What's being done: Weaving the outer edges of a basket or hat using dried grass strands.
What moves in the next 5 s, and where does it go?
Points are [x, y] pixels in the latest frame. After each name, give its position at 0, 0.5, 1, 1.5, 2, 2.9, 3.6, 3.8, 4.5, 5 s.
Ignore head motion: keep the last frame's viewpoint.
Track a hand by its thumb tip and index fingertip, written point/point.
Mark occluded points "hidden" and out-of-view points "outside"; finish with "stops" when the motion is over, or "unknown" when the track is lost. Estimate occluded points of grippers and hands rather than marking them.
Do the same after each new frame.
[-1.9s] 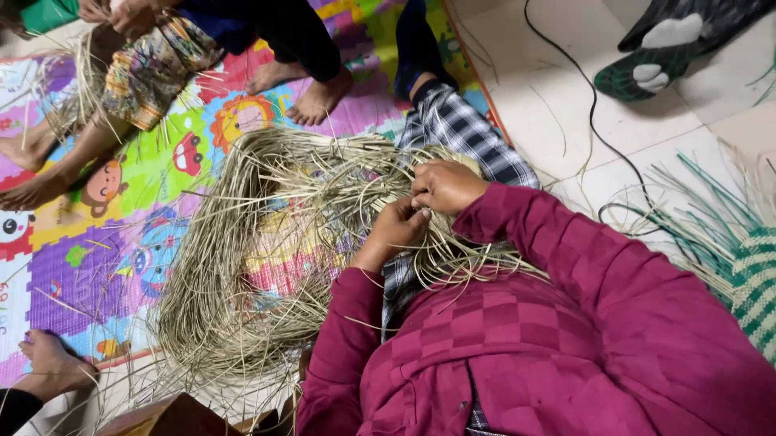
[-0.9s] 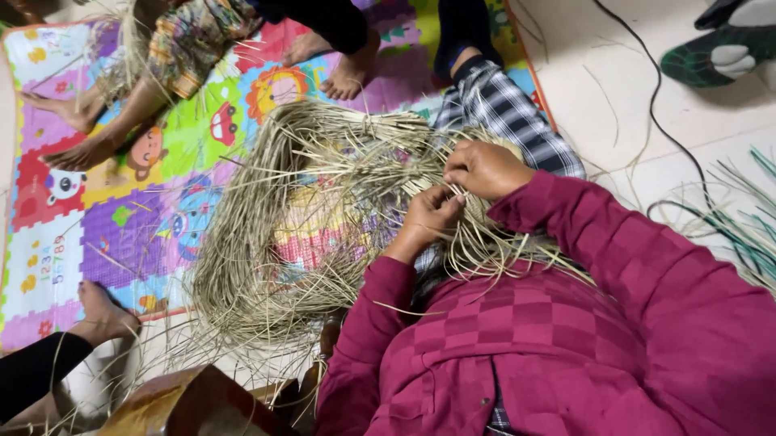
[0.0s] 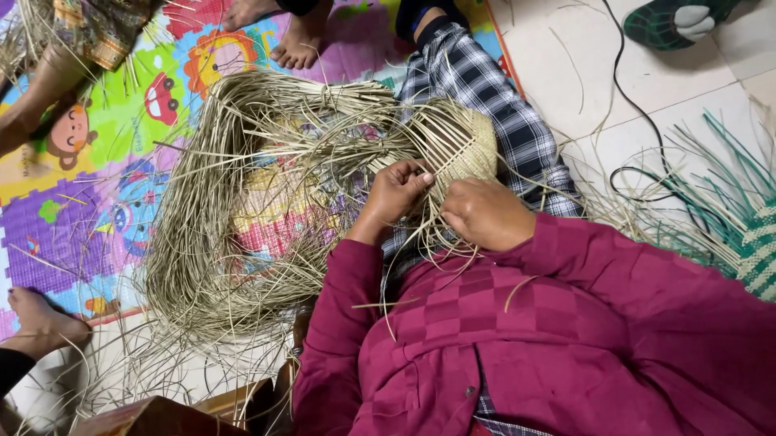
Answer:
partly woven straw basket: [458, 148] [453, 144] [448, 168] [450, 170] [453, 178] [452, 139] [450, 130] [451, 138] stops
left hand: [430, 178]/[426, 166] [429, 173]/[422, 160] [432, 177]/[427, 170] [434, 178]/[425, 168] [434, 178]/[427, 173] [431, 174]/[428, 172] [438, 169]/[429, 170] [432, 165]/[422, 167] [432, 167]/[423, 163] [429, 165]/[417, 150]
right hand: [447, 213]/[456, 213] [441, 201]/[439, 199] [383, 110]/[388, 125] [423, 151]/[422, 150] [424, 166]/[431, 160] [426, 170]/[427, 171] [440, 169]/[435, 172] [456, 184]/[445, 179] [453, 206]/[459, 212] [443, 178]/[444, 178]

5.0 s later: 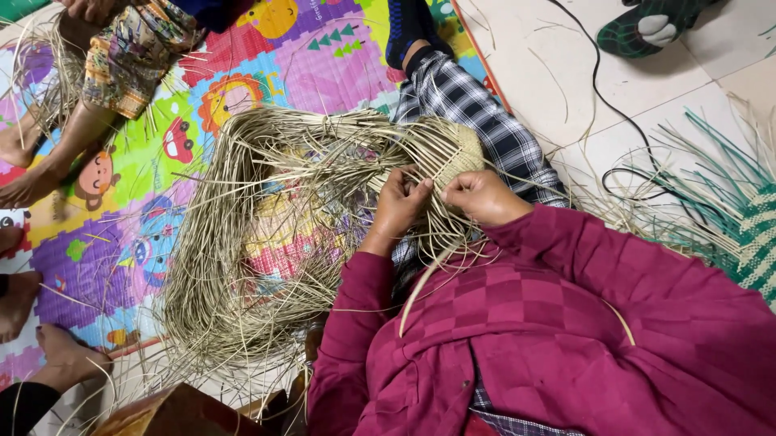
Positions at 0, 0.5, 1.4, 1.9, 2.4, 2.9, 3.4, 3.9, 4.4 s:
partly woven straw basket: [447, 157] [447, 162] [451, 186] [451, 187] [450, 191] [447, 190] [443, 157] [445, 155] [444, 163]
right hand: [443, 193]/[445, 193] [418, 164]/[411, 166] [416, 171]/[411, 171] [419, 169]/[421, 161] [419, 176]/[421, 174] [417, 175]/[422, 167] [420, 184]/[431, 179] [444, 178]/[447, 183] [450, 205]/[448, 206]

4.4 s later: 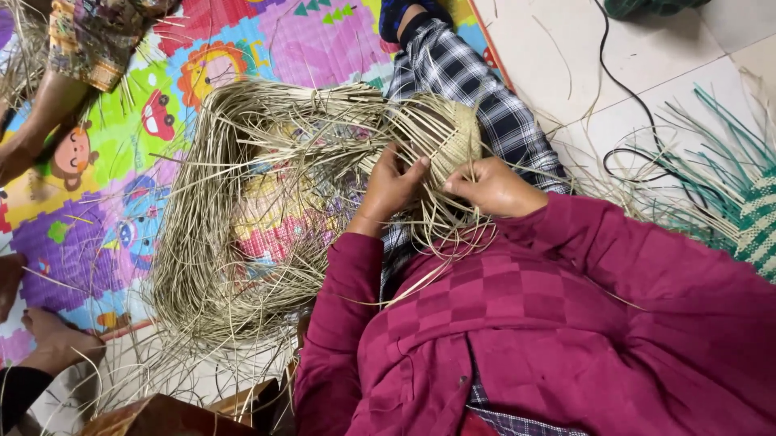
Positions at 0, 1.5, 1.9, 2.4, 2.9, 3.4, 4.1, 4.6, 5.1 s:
partly woven straw basket: [444, 138] [447, 168] [447, 170] [450, 167] [450, 168] [444, 135] [447, 137] [440, 153] [446, 162]
left hand: [428, 161]/[415, 150] [426, 166]/[414, 148] [427, 167]/[417, 148] [429, 167]/[420, 150] [427, 163]/[417, 149] [423, 165]/[416, 184] [432, 159]/[416, 144] [431, 159]/[417, 137] [429, 160]/[392, 143]
right hand: [449, 184]/[447, 185] [425, 150]/[430, 144] [421, 147]/[429, 141] [419, 145]/[425, 141] [423, 154]/[427, 145] [440, 175]/[443, 176] [449, 178]/[461, 174] [436, 154]/[449, 168] [429, 132]/[439, 136]

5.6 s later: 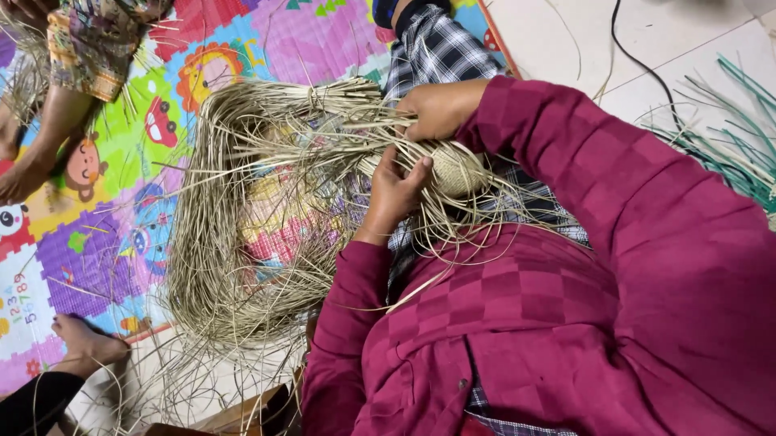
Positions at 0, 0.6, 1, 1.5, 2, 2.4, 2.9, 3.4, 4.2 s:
partly woven straw basket: [449, 162] [444, 161] [437, 126] [435, 131] [445, 159] [447, 160] [447, 162] [444, 142] [440, 137]
left hand: [429, 160]/[409, 141] [420, 155]/[412, 137] [417, 161]/[408, 153] [435, 158]/[417, 152] [428, 160]/[406, 138] [429, 154]/[383, 133] [429, 154]/[376, 135] [423, 153]/[416, 136] [427, 156]/[397, 111]
right hand: [412, 136]/[408, 136] [408, 138]/[397, 121] [437, 182]/[432, 173] [449, 166]/[453, 159] [409, 146]/[435, 153] [425, 136]/[438, 137] [421, 141]/[429, 139] [436, 156]/[443, 157] [453, 161]/[452, 149]

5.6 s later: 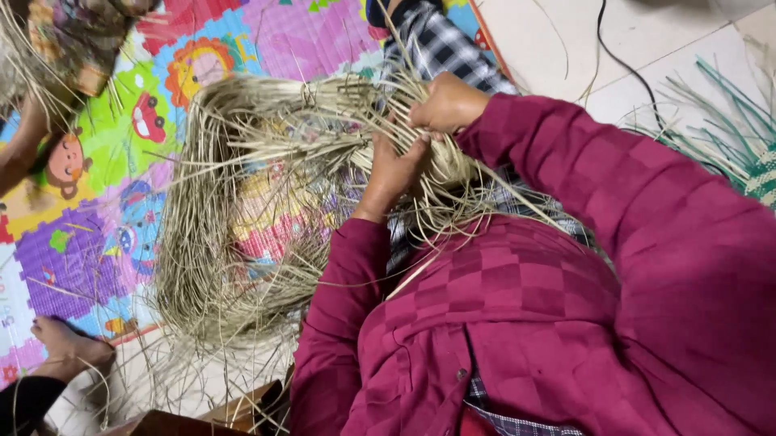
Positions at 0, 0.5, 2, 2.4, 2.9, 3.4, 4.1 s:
partly woven straw basket: [441, 155] [451, 153] [444, 121] [434, 133] [435, 145] [435, 157] [445, 161]
left hand: [425, 140]/[392, 111] [432, 146]/[390, 106] [430, 144]/[387, 102] [423, 150]/[415, 142] [434, 141]/[398, 113] [424, 144]/[395, 128] [430, 149]/[390, 110]
right hand: [414, 122]/[424, 103] [435, 126]/[425, 125] [456, 173]/[462, 167] [454, 158]/[463, 154] [452, 146]/[465, 153] [408, 126]/[420, 125] [427, 131]/[435, 133]

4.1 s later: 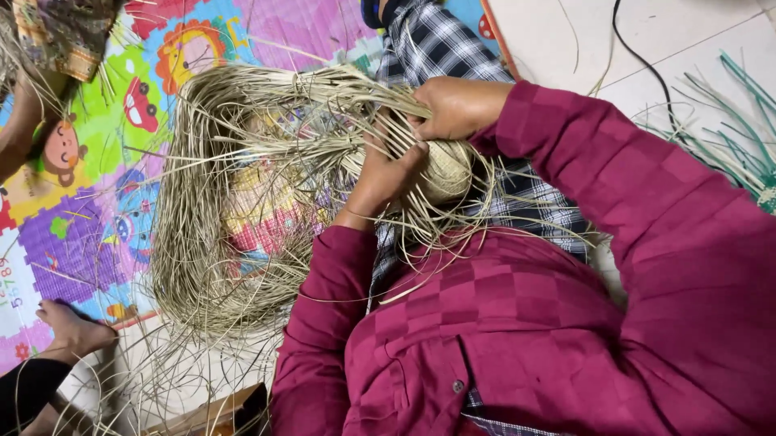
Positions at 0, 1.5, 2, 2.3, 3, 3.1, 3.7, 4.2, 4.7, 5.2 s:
partly woven straw basket: [439, 162] [435, 153] [435, 156] [435, 156] [439, 159] [438, 157] [440, 160] [435, 158] [444, 149] [439, 147]
left hand: [422, 150]/[380, 107] [429, 138]/[395, 107] [432, 138]/[394, 104] [434, 139]/[393, 104] [428, 146]/[381, 104] [423, 145]/[386, 99] [422, 148]/[390, 98] [432, 133]/[397, 104] [441, 133]/[400, 95] [442, 132]/[392, 107]
right hand: [418, 132]/[427, 133] [457, 166]/[483, 176] [444, 145]/[465, 159] [451, 153]/[469, 160] [414, 118]/[431, 120] [424, 127]/[436, 131] [423, 129]/[424, 127] [438, 148]/[452, 152] [463, 157]/[477, 156] [466, 188]/[481, 186]

